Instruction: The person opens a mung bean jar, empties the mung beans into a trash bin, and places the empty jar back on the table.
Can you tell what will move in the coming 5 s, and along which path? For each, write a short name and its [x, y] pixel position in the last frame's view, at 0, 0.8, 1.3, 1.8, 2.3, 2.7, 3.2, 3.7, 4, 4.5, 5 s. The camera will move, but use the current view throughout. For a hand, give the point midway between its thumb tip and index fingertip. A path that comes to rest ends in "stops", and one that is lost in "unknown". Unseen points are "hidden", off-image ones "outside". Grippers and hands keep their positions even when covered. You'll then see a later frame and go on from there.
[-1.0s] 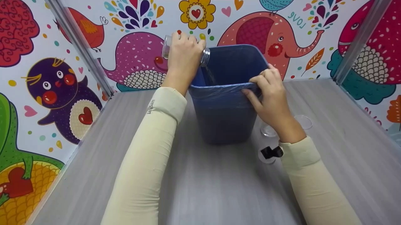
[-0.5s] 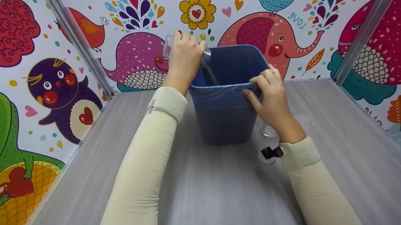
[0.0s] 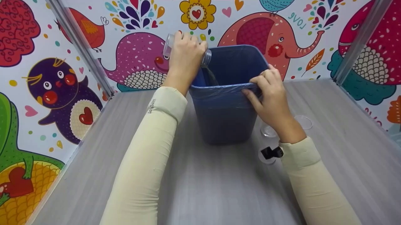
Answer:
clear plastic jar: [187, 52] [188, 51] [190, 50] [192, 51] [197, 51] [195, 51] [201, 52] [187, 52] [183, 55] [171, 89] [182, 117]
left hand: [198, 53] [199, 53] [200, 53] [202, 54] [208, 55] [210, 55] [214, 55] [202, 47] [195, 50] [179, 75] [192, 106]

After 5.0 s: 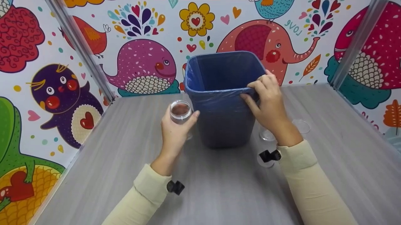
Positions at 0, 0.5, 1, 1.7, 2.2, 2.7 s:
clear plastic jar: [181, 121] [207, 144] [220, 154] [224, 156] stops
left hand: [191, 110] [218, 138] [228, 147] [229, 156] [196, 139] [165, 122]

